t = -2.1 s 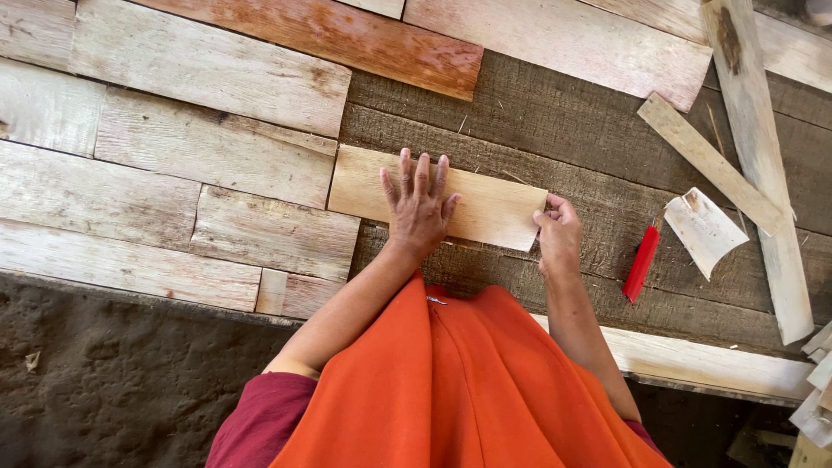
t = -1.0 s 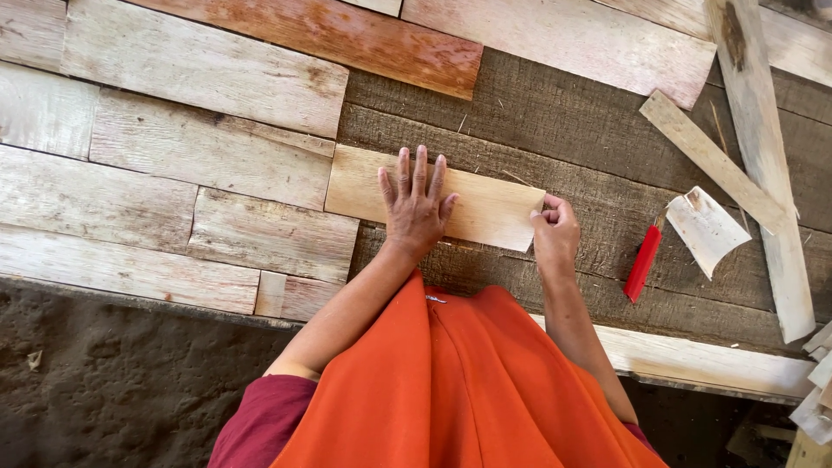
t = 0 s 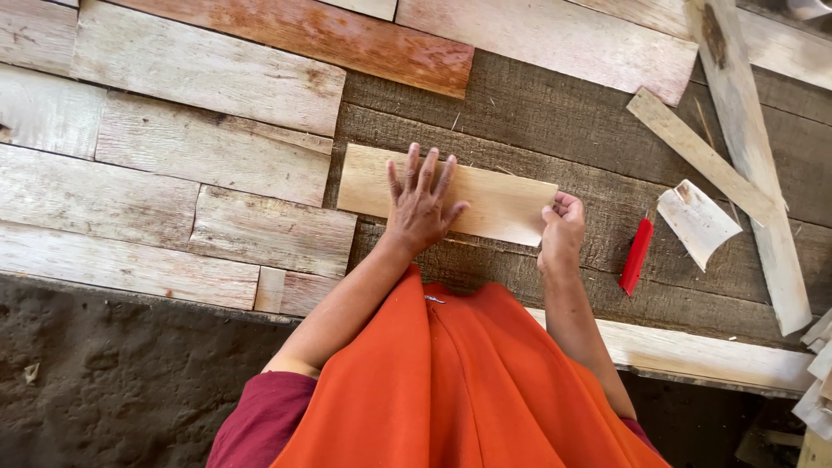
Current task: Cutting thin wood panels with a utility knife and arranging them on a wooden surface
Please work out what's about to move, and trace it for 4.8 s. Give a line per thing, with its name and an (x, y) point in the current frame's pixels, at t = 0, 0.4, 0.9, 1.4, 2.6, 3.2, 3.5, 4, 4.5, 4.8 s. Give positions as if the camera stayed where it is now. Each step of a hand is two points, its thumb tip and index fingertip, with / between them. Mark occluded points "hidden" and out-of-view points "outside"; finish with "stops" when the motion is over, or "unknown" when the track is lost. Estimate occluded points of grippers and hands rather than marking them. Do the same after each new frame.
pale short wood panel: (447, 195) (482, 219) (490, 232) (477, 231) (504, 224) (494, 240) (488, 242) (469, 245) stops
red utility knife: (637, 255) (637, 255) (637, 255) (637, 255) (512, 233) (438, 243) (426, 243) (406, 241) (411, 243) (423, 249)
left hand: (466, 202)/(450, 159) (489, 266)/(504, 196) (499, 278)/(502, 212) (551, 269)/(576, 221) (456, 245)/(438, 207) (365, 236)/(363, 205) (362, 235)/(362, 204) (349, 229)/(360, 204) (357, 229)/(365, 208) (370, 232)/(368, 211)
right hand: (544, 212)/(555, 194) (581, 239)/(591, 224) (507, 268)/(515, 211) (578, 238)/(587, 219) (508, 244)/(502, 219) (450, 264)/(443, 222) (438, 267)/(435, 222) (420, 265)/(417, 224) (413, 251)/(417, 222) (433, 255)/(430, 234)

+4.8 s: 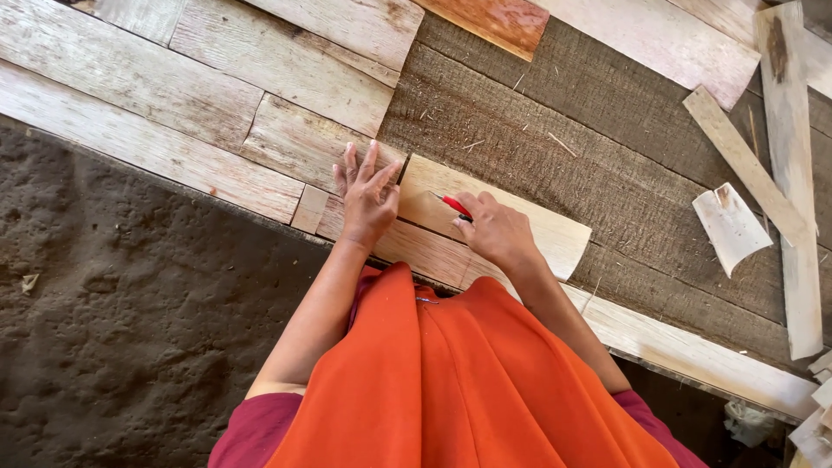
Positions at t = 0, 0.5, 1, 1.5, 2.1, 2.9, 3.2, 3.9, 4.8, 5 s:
red utility knife: (456, 207) (452, 208) (450, 208) (503, 205) (573, 232) (577, 237) (578, 237) (545, 233) (549, 223) (550, 216)
left hand: (397, 187)/(401, 164) (402, 197)/(402, 166) (399, 194)/(405, 169) (408, 199)/(428, 170) (499, 226)/(503, 192) (493, 225)/(503, 195) (492, 225)/(502, 197) (505, 239)/(510, 198) stops
right hand: (458, 221)/(458, 201) (451, 222)/(450, 204) (447, 223)/(447, 203) (490, 226)/(498, 209) (547, 252)/(566, 227) (557, 253)/(567, 231) (557, 255)/(567, 233) (523, 249)/(532, 239) (519, 240)/(534, 214) (526, 231)/(535, 211)

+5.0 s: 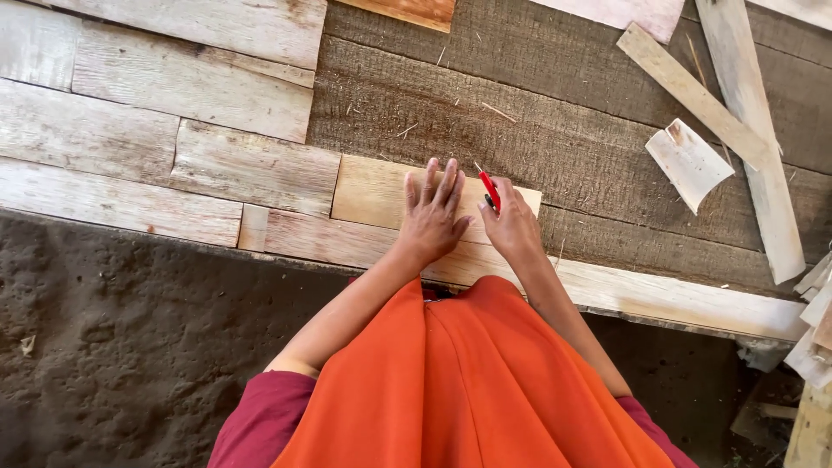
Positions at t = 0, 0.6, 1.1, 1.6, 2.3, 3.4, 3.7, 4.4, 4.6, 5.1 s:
pale short wood panel: (435, 202) (436, 208) (435, 206) (430, 204) (471, 197) (537, 186) stops
red utility knife: (490, 189) (456, 185) (471, 185) (519, 189) (545, 208) (692, 177) (666, 178) (701, 202) (719, 217) (735, 243)
small curled white wood offcut: (689, 165) (689, 165) (689, 165) (689, 165) (689, 165) (705, 163) (701, 168) (746, 170) (760, 185) (821, 198)
left hand: (471, 219)/(460, 174) (452, 227)/(448, 182) (459, 227)/(449, 182) (443, 228)/(458, 182) (506, 230)/(536, 188) (654, 199)/(659, 171) (647, 199)/(661, 167) (671, 192)/(649, 154) (678, 210)/(668, 185) (732, 232)/(705, 198)
right hand: (483, 205)/(489, 182) (452, 201)/(457, 178) (466, 204)/(473, 179) (501, 209)/(509, 198) (531, 216)/(535, 211) (679, 183)/(701, 160) (655, 188)/(684, 150) (687, 207)/(693, 200) (698, 219)/(705, 213) (722, 238)/(735, 242)

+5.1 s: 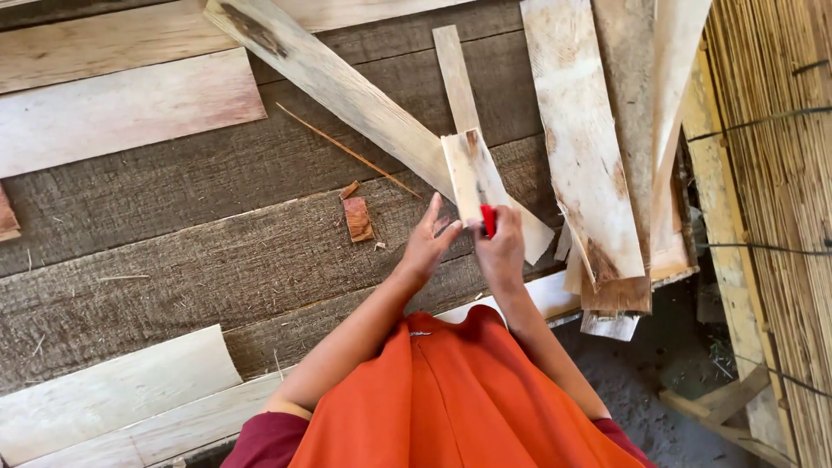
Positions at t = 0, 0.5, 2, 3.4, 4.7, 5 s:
red utility knife: (487, 218) (499, 227) (449, 200) (374, 203) (480, 186) (456, 195)
small curled white wood offcut: (471, 175) (528, 151) stops
narrow wooden guide strip: (462, 110) (462, 110) (462, 110) (462, 110) (414, 108) (366, 206)
stained wood panel with ragged end: (581, 133) (581, 133) (293, 219) (294, 270) (341, 277) (347, 274)
left hand: (460, 223)/(434, 192) (475, 243)/(483, 229) (389, 278)/(374, 269) (359, 261)/(354, 251) (388, 246)/(385, 239) (391, 249)/(389, 237)
right hand: (471, 222)/(489, 215) (483, 236)/(499, 225) (436, 214)/(446, 204) (384, 213)/(380, 196) (473, 166)/(476, 173) (451, 205)/(453, 192)

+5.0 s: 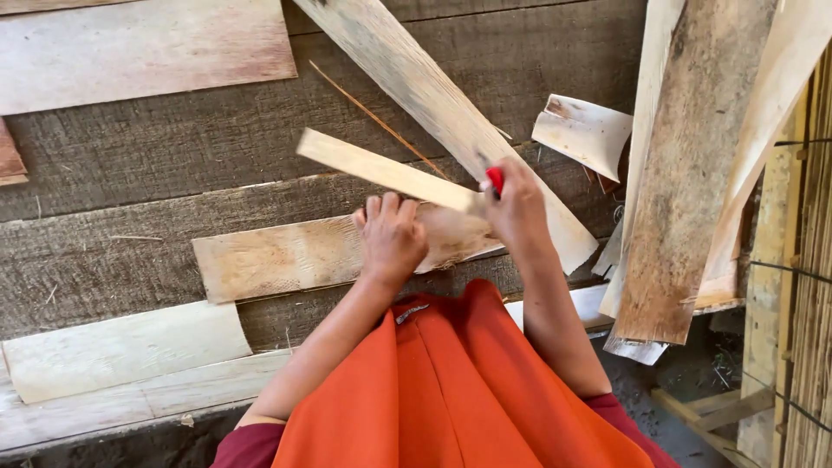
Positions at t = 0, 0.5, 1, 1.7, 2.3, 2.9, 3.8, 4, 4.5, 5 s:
red utility knife: (495, 179) (495, 171) (575, 155) (506, 198) (437, 264) (451, 172) (447, 237) (444, 245) (510, 220) (505, 222)
narrow wooden guide strip: (394, 174) (409, 182) (450, 184) (460, 145) (422, 216) (428, 224) (417, 190) (412, 192) (422, 217) (430, 220)
long wood slat with dark knot: (435, 104) (442, 104) (570, 90) (583, 120) stops
stained wood panel with ragged end: (361, 246) (368, 250) (393, 250) (394, 239) (391, 230) stops
left hand: (412, 224)/(412, 210) (432, 225)/(439, 198) (444, 226)/(443, 197) (447, 266)/(443, 204) (410, 245)/(402, 192) (432, 235)/(413, 199) (406, 226)/(414, 193) (412, 230)/(411, 198) (444, 244)/(421, 195) (441, 249)/(426, 195)
right hand: (487, 189)/(494, 175) (484, 186)/(504, 166) (549, 157)/(578, 152) (501, 197)/(512, 191) (437, 268)/(448, 258) (443, 188)/(458, 172) (442, 260)/(458, 238) (438, 255)/(457, 241) (478, 231)/(496, 231) (477, 225)/(493, 230)

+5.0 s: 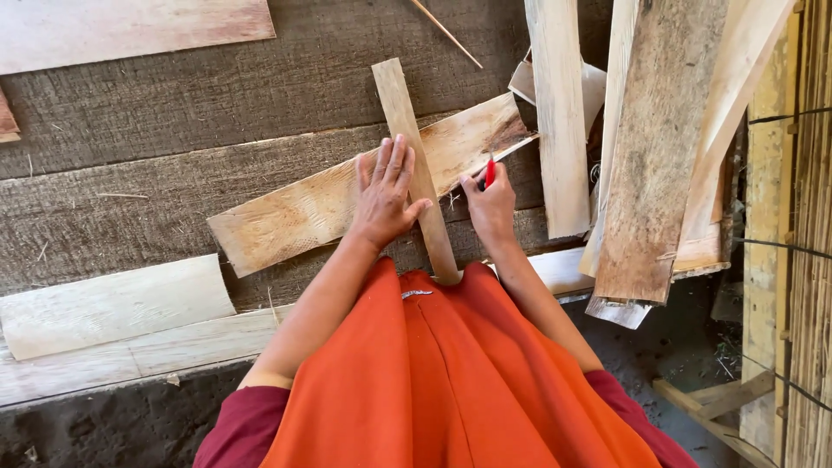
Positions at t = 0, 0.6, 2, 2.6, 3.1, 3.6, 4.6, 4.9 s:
red utility knife: (490, 173) (428, 221) (451, 206) (471, 184) (477, 184) (462, 182) (428, 157) (412, 154)
narrow wooden guide strip: (416, 172) (412, 158) (400, 178) (399, 176) (401, 174) stops
left hand: (428, 205)/(412, 149) (396, 191)/(392, 149) (415, 203)/(388, 149) (415, 205)/(389, 151) (416, 206)/(390, 152) stops
right hand: (463, 176)/(479, 182) (420, 232)/(439, 216) (434, 209)/(445, 186) (445, 189)/(451, 171) (468, 157)/(468, 162) (450, 154)/(450, 155) (427, 156)/(430, 156) (411, 165)/(420, 164)

